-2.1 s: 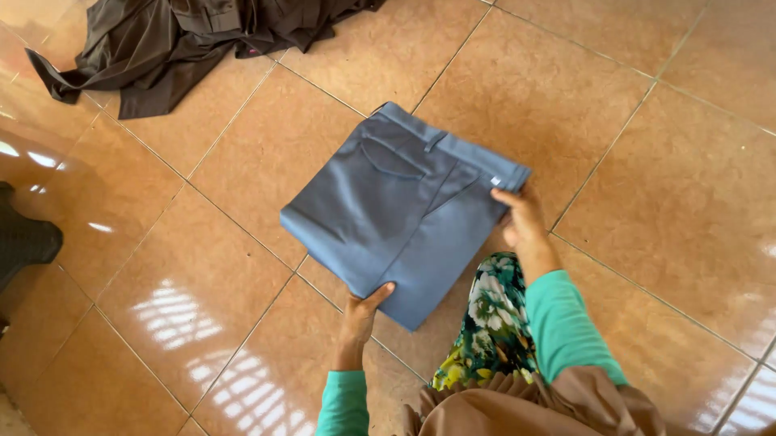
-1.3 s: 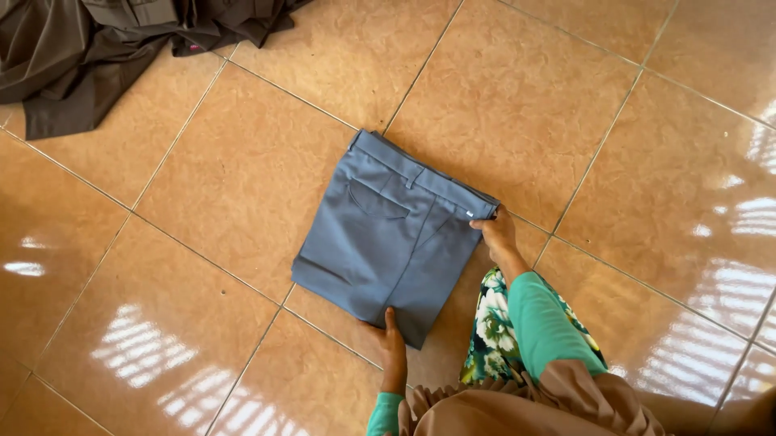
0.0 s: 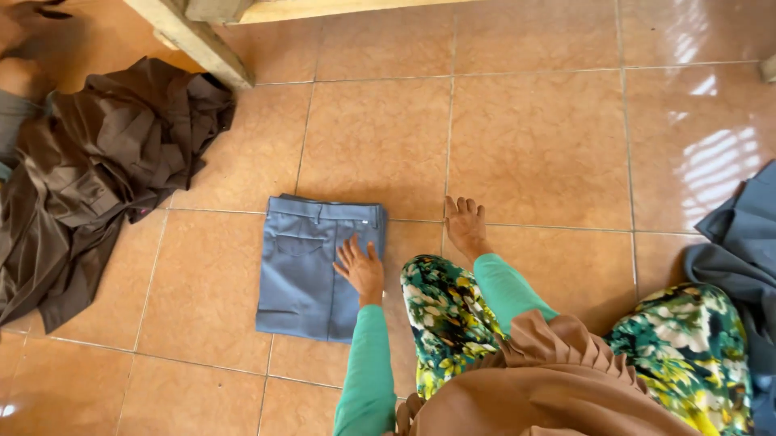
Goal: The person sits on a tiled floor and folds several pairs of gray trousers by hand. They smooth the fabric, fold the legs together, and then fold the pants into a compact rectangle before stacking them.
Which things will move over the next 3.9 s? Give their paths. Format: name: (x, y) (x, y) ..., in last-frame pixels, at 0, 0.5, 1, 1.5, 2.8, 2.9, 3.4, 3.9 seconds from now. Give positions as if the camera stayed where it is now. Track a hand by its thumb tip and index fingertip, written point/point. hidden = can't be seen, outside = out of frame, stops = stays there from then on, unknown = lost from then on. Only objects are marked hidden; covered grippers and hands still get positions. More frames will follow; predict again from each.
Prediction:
left hand: (368, 246)/(352, 238) (453, 196)/(442, 183) (717, 231)/(714, 211) outside outside outside (565, 232)/(544, 214) (539, 216)/(519, 210)
right hand: (447, 220)/(447, 197) (522, 201)/(531, 177) outside outside outside outside (628, 246)/(641, 218) (631, 253)/(615, 247)

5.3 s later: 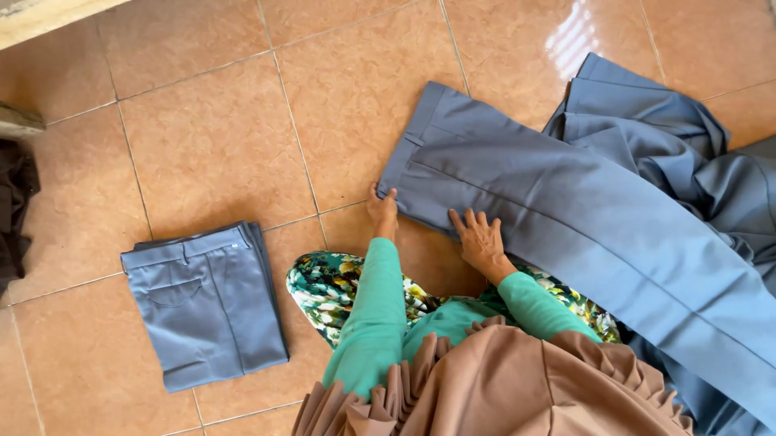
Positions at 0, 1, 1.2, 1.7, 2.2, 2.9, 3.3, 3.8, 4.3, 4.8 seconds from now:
blue-gray trousers: (576, 224) (469, 186) (477, 190) (388, 177) (372, 180) (377, 174) (362, 175) stops
left hand: (393, 186)/(375, 182) (388, 191)/(393, 227) (371, 188)/(373, 201) (233, 199)/(249, 197) (290, 207)/(269, 214) (316, 189)/(321, 189) (284, 197)/(292, 197) (313, 202)/(310, 219) (313, 211)/(319, 223) (307, 208)/(315, 218)
right hand: (465, 245)/(451, 214) (403, 208)/(402, 207) (416, 216)/(411, 208) (438, 227)/(419, 213) (445, 226)/(433, 210) (471, 197)/(473, 194) (467, 193)/(472, 195) (511, 176)/(515, 167) (475, 145)/(464, 140) (461, 218)/(462, 202)

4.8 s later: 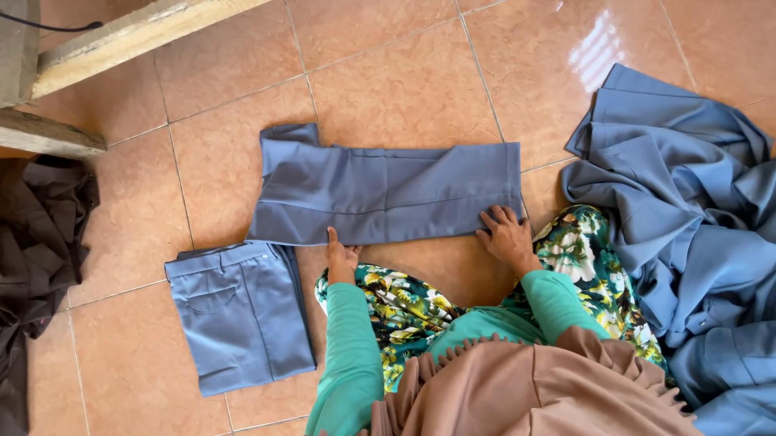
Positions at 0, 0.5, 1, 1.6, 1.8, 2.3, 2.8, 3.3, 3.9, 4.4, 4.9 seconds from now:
blue-gray trousers: (388, 194) (400, 189) (406, 189) (406, 186) (402, 189) (468, 161) (415, 172) (414, 179) (455, 169) (427, 182) (426, 183)
left hand: (331, 222)/(339, 232) (378, 183)/(383, 173) (396, 155)/(393, 153) (413, 195)/(409, 179) (406, 217)/(395, 198) (497, 205)/(496, 184) (404, 173)/(416, 179) (411, 203)/(407, 186) (484, 196)/(487, 190) (383, 210)/(376, 210) (387, 225)/(362, 224)
right hand: (481, 232)/(483, 215) (517, 215)/(517, 197) (520, 214)/(522, 188) (523, 189)/(552, 172) (516, 192)/(540, 185) (633, 109)/(639, 87) (452, 169)/(458, 139) (534, 184)/(549, 174) (514, 129)/(521, 95) (457, 203)/(460, 181) (467, 235)/(473, 203)

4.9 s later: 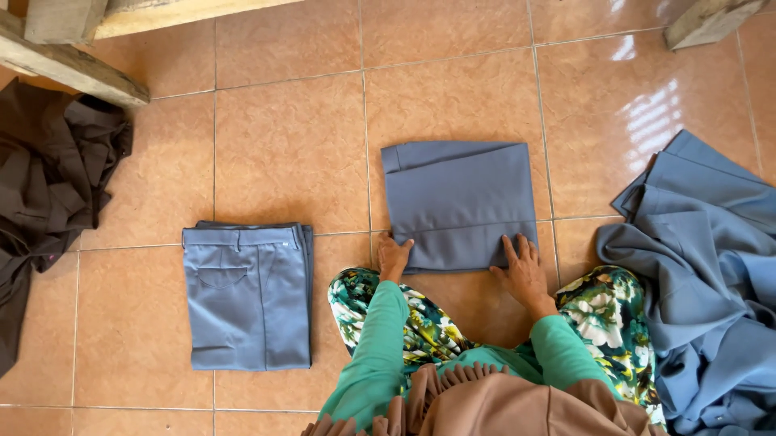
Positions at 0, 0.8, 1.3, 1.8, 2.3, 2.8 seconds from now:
blue-gray trousers: (461, 206) (413, 233) (460, 199) (451, 216) (329, 244) (253, 305)
left hand: (411, 239)/(386, 232) (413, 238)/(397, 227) (457, 258)/(465, 282) (455, 263)/(441, 257) (286, 302)/(278, 283) (275, 370)/(269, 367)
right hand: (492, 269)/(506, 237) (488, 273)/(470, 256) (476, 241)/(480, 250) (487, 226)/(494, 230) (381, 170)/(389, 167) (295, 264)/(301, 255)

